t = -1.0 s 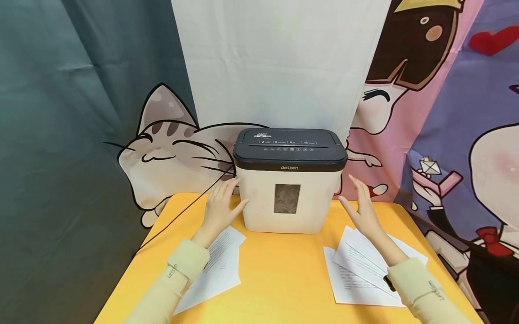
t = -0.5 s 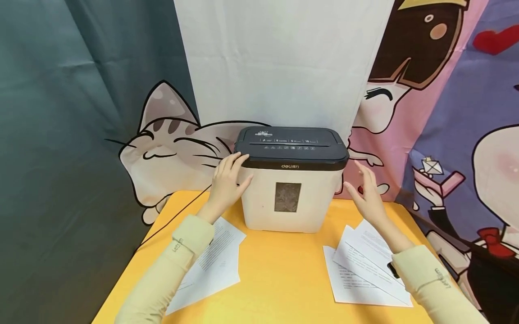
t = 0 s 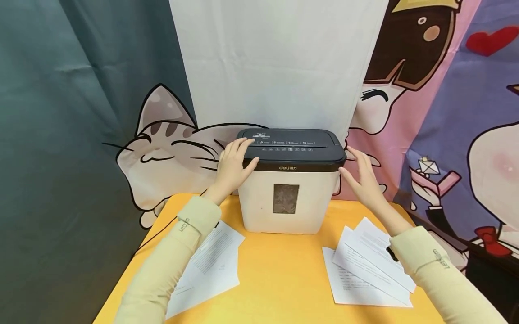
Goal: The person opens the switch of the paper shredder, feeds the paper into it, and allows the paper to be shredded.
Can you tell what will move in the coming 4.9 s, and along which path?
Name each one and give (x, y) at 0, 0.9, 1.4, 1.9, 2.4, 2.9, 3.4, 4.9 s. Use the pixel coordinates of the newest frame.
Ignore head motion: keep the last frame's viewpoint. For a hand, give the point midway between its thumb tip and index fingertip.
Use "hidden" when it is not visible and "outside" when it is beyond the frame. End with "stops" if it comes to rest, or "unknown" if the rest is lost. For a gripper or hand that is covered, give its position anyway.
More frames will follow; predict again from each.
left hand: (255, 148) (268, 135) (272, 137) (273, 140) (267, 138) (266, 142) stops
right hand: (345, 157) (327, 140) (324, 141) stops

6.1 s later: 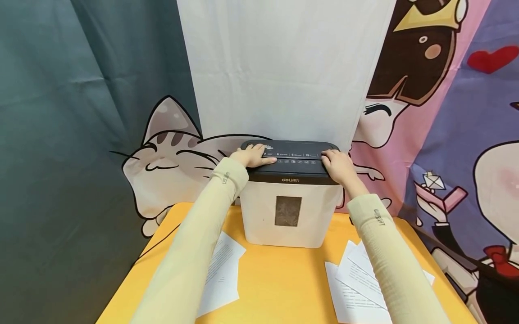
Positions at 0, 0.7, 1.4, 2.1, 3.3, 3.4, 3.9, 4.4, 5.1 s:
printed half sheet of paper: (222, 256) (222, 256) (222, 256) (222, 256) (222, 256) (222, 256) (222, 256) (222, 256) (207, 257)
left hand: (269, 152) (269, 155) (253, 154) (233, 169) (190, 249) (187, 253) (180, 264) (179, 267) (189, 273)
right hand: (323, 153) (323, 160) (319, 158) (292, 177) (246, 225) (244, 228) (242, 244) (241, 250) (236, 253)

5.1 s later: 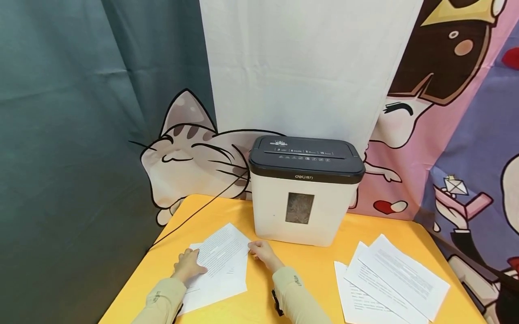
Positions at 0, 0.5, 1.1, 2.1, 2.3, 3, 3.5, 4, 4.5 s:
printed half sheet of paper: (222, 251) (225, 248) (228, 253) (241, 252) (244, 249) (258, 248) (261, 250) (271, 248) (286, 247)
left hand: (200, 263) (199, 259) (200, 263) (208, 260) (214, 256) (235, 250) (237, 251) (248, 248) (262, 244)
right hand: (246, 247) (252, 242) (255, 252) (272, 257) (276, 258) (289, 264) (292, 267) (301, 262) (316, 259)

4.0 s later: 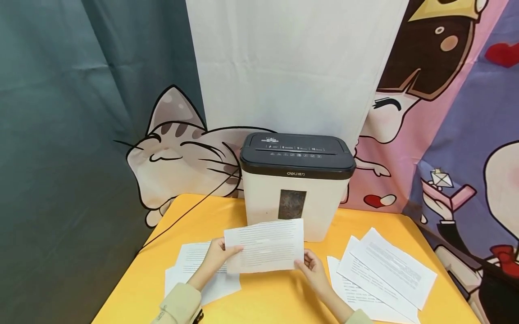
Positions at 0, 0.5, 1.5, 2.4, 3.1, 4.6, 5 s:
printed half sheet of paper: (264, 247) (280, 245) (290, 235) (295, 211) (303, 170) (300, 120) (300, 127)
left hand: (241, 248) (256, 242) (264, 233) (263, 206) (266, 167) (268, 113) (269, 123)
right hand: (295, 259) (309, 255) (321, 241) (330, 221) (345, 184) (339, 130) (337, 133)

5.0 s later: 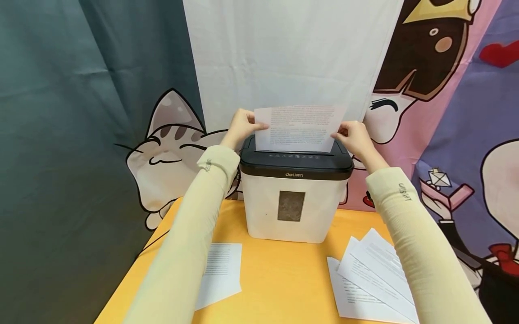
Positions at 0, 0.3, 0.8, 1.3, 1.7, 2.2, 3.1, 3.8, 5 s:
printed half sheet of paper: (298, 129) (296, 130) (297, 133) (295, 137) (295, 142) (294, 149) (296, 153) hidden hidden
left hand: (267, 125) (267, 126) (265, 131) (265, 130) (264, 136) (261, 142) (264, 145) (259, 148) (238, 176)
right hand: (335, 134) (333, 136) (333, 141) (332, 145) (334, 139) (332, 142) (325, 148) (322, 150) (320, 164)

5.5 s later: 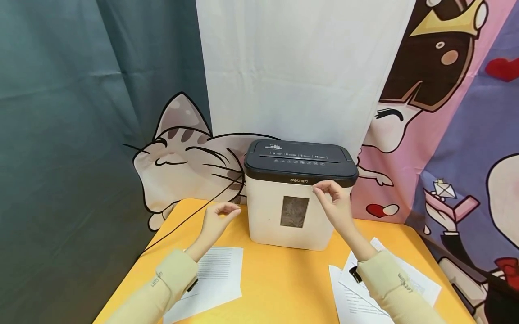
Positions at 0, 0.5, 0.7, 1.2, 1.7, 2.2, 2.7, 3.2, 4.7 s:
left hand: (239, 210) (226, 227) (225, 236) (210, 252) (193, 264) (181, 266) (182, 268) stops
right hand: (314, 189) (294, 212) (287, 219) (269, 239) (254, 264) (252, 269) (248, 268) (241, 271) (241, 277)

